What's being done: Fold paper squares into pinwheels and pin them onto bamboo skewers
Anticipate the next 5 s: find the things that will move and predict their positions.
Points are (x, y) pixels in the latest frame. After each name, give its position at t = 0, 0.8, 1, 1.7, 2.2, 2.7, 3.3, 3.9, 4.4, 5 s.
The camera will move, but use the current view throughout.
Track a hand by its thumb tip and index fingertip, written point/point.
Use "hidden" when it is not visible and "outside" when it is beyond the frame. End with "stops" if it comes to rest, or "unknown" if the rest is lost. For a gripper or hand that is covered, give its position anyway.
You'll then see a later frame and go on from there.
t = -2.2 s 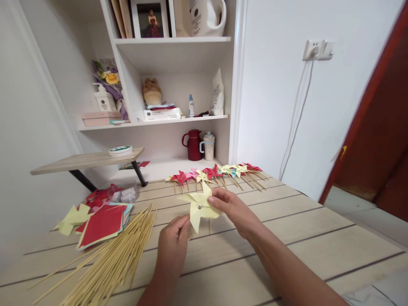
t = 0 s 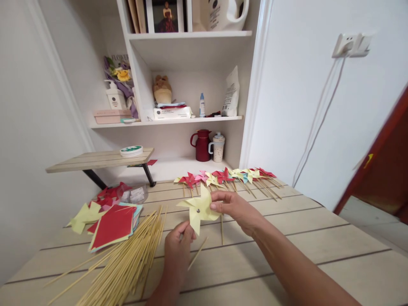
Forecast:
yellow paper pinwheel on a skewer: (198, 211) (195, 209) (197, 210) (196, 211) (194, 209) (193, 209) (191, 207) (189, 206) (192, 207) (195, 208)
left hand: (192, 225)/(194, 239) (188, 224)/(191, 238) (189, 226)/(194, 236) (187, 227)/(193, 233) (186, 225)/(188, 239) (186, 226)/(192, 230) (186, 222)/(193, 228) (185, 222)/(192, 226) (188, 224)/(195, 230) (190, 225)/(193, 237)
right hand: (209, 206)/(208, 204) (211, 200)/(205, 193) (213, 201)/(207, 196) (210, 205)/(209, 208) (211, 201)/(208, 204) (205, 202)/(204, 205) (200, 201)/(201, 204) (209, 185)/(208, 176) (202, 204)/(203, 202) (201, 201)/(209, 201)

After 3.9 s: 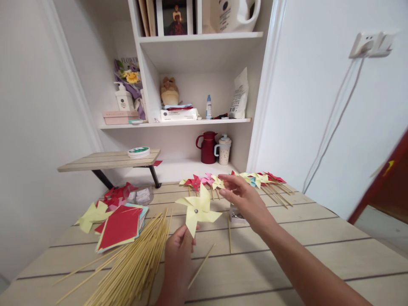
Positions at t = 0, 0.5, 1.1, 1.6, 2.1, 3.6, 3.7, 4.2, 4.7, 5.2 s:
yellow paper pinwheel on a skewer: (196, 211) (200, 212) (203, 213) (204, 214) (203, 214) (174, 210) (173, 209) stops
left hand: (192, 228)/(199, 232) (195, 230)/(202, 236) (197, 230)/(200, 243) (197, 231)/(198, 247) (198, 230)/(203, 237) (185, 223)/(183, 222) (183, 221)/(181, 220) stops
right hand: (218, 190)/(216, 181) (211, 210)/(211, 207) (209, 207)/(217, 207) (208, 209)/(217, 212) (209, 210)/(218, 214) (204, 217)/(206, 216) (197, 232)/(201, 229) (195, 250)/(193, 248) (195, 255)/(192, 257) (195, 255)/(194, 262)

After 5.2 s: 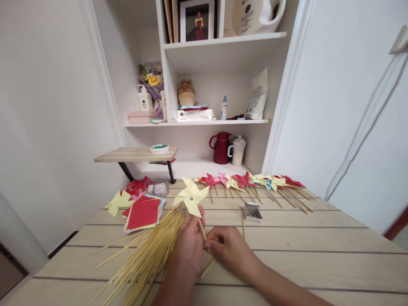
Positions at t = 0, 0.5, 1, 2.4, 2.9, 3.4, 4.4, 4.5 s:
yellow paper pinwheel on a skewer: (191, 198) (201, 188) (246, 166) (214, 174) (213, 178) (215, 180) (217, 183) (217, 183)
short bamboo skewer: (243, 225) (243, 225) (243, 225) (243, 225) (243, 225) (243, 225) (243, 225) (244, 234)
left hand: (199, 211)/(199, 209) (207, 213)/(209, 211) (207, 216)/(208, 215) (209, 226)/(214, 233) (209, 229)/(216, 235) (210, 229)/(217, 236) (213, 227)/(218, 234) (215, 232)/(221, 238)
right hand: (210, 245)/(210, 251) (214, 233)/(215, 239) (243, 210)/(245, 217) (224, 187)/(228, 183) (225, 191)/(229, 187) (225, 194)/(229, 192) (251, 226)/(245, 224) (252, 229)/(242, 225)

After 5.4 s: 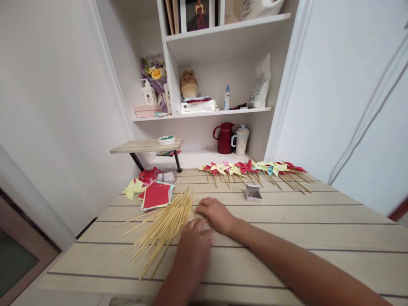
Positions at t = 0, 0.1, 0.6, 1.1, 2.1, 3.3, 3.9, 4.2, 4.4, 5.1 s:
red paper square: (156, 196) (156, 196) (157, 194) (155, 192) (156, 190) (235, 190) (243, 187) (241, 194) stops
short bamboo skewer: (215, 219) (212, 220) (196, 225) (196, 225) (196, 225) hidden hidden hidden hidden hidden
left hand: (207, 236)/(213, 236) (200, 226)/(207, 225) (158, 206)/(161, 194) (158, 200)/(160, 201) (154, 195)/(151, 200) (238, 208)/(245, 208) (208, 181)/(221, 187) (221, 184)/(233, 186) (226, 187)/(234, 188) (234, 194)/(232, 193)
right hand: (201, 217)/(195, 215) (199, 216)/(189, 211) (220, 213)/(211, 207) (226, 209)/(221, 211) (225, 209)/(220, 211) (239, 192)/(239, 181) (247, 184)/(249, 168) (243, 189)/(242, 174) (243, 191)/(241, 176) (244, 188)/(240, 180)

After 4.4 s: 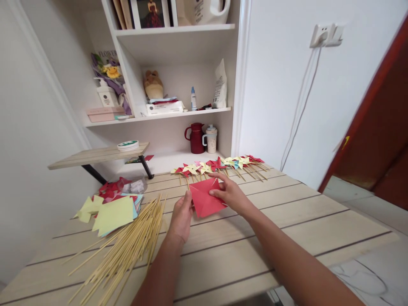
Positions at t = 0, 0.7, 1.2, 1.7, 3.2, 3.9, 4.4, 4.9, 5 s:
red paper square: (207, 197) (207, 199) (202, 194) (196, 191) (190, 194) (193, 189) (197, 191) (198, 194) (200, 195)
left hand: (192, 191)/(201, 190) (200, 196)/(200, 195) (195, 194)/(195, 193) (190, 192)/(191, 191) (186, 192)/(191, 187) (189, 191)/(197, 187) (195, 192)/(201, 192) stops
right hand: (209, 192)/(208, 176) (209, 189)/(206, 181) (215, 177)/(209, 183) (206, 195)/(205, 181) (204, 199)/(196, 196) (200, 200)/(198, 201) (203, 198)/(204, 200) (205, 198)/(203, 197) (205, 199)/(202, 196)

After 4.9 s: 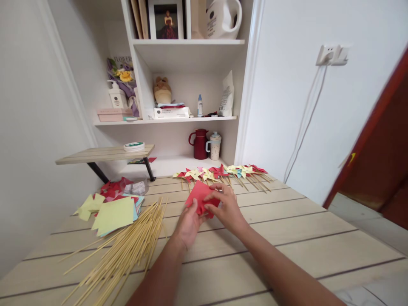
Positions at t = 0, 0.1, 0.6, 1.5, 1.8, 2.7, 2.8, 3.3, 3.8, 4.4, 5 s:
red paper square: (201, 199) (203, 201) (199, 196) (200, 193) (203, 196) (213, 202) (214, 203) (217, 193) (211, 198) stops
left hand: (201, 198)/(206, 197) (200, 197)/(205, 195) (193, 194)/(200, 189) (196, 194)/(205, 192) (201, 196)/(211, 198) (213, 204)/(216, 204) (214, 204)/(218, 207) (204, 197)/(205, 191) (205, 199)/(205, 199) (205, 199)/(203, 207) (206, 198)/(202, 200)
right hand: (208, 204)/(206, 202) (208, 205)/(205, 201) (209, 200)/(203, 201) (204, 202)/(208, 206) (206, 201)/(209, 205) (215, 196)/(212, 194) (212, 202)/(213, 203) (217, 190)/(215, 190) (216, 188)/(211, 194) (212, 192)/(211, 193) (212, 192)/(211, 193)

